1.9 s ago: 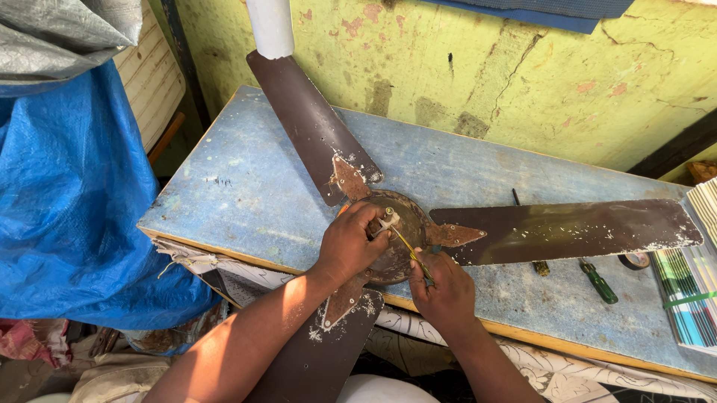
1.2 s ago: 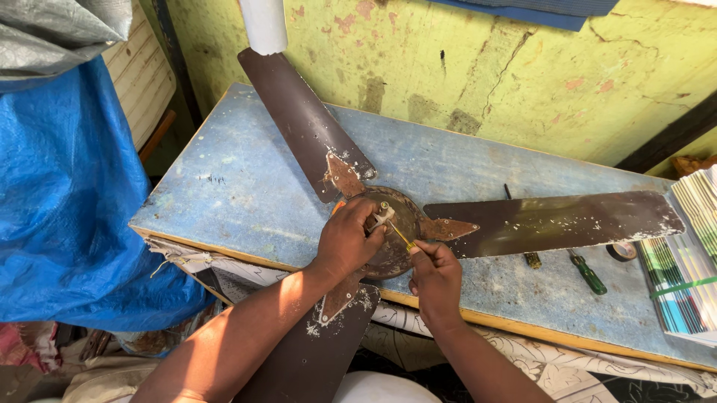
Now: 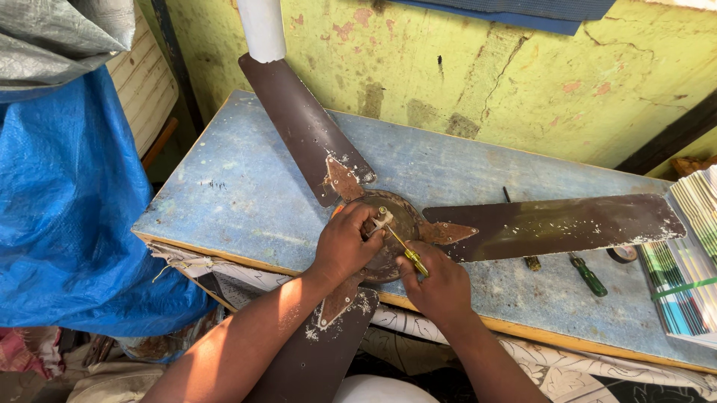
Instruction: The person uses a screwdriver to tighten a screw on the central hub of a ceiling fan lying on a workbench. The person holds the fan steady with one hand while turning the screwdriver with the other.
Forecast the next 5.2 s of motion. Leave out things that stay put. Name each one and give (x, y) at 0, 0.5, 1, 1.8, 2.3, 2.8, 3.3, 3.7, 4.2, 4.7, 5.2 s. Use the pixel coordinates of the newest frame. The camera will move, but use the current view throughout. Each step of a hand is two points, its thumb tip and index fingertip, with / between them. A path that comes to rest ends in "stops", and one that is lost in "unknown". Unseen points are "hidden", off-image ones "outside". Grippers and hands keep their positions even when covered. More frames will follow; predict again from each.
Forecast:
brown three-blade ceiling fan: (379, 235) (377, 234) (380, 234) (385, 235) (386, 232) (384, 228) (385, 229) (387, 226) stops
yellow-handled screwdriver: (408, 252) (407, 250) (423, 270) (482, 275) (485, 326) (472, 335) (456, 279) (429, 251) (411, 242) stops
left hand: (379, 234)/(374, 216) (378, 233)/(373, 216) (385, 229)/(374, 213) (396, 231)/(380, 212) (405, 220)/(377, 204) (400, 209)/(378, 202) (394, 222)/(389, 201) (382, 206)/(385, 204) (387, 204)/(384, 201) stops
right hand: (400, 260)/(409, 243) (400, 253)/(406, 244) (416, 277)/(424, 264) (477, 281)/(485, 270) (479, 333)/(486, 319) (467, 341)/(474, 328) (452, 287)/(459, 273) (428, 257)/(433, 244) (411, 250)/(416, 237) stops

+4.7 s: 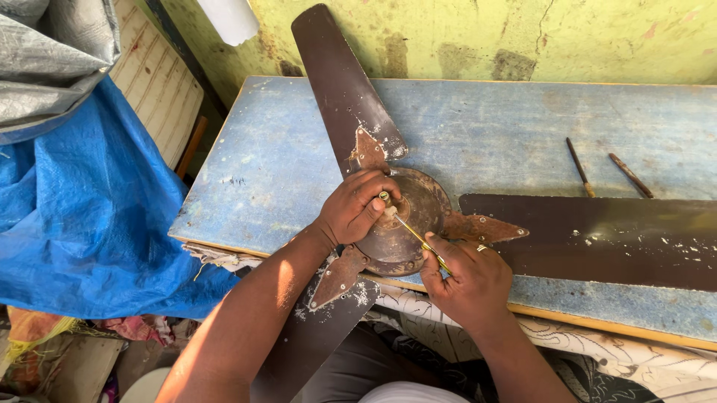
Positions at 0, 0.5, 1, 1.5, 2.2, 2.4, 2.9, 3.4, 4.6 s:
yellow-handled screwdriver: (426, 245) (428, 245) (427, 246) (429, 247) (429, 246) (429, 247) (429, 246) (435, 234) (434, 238)

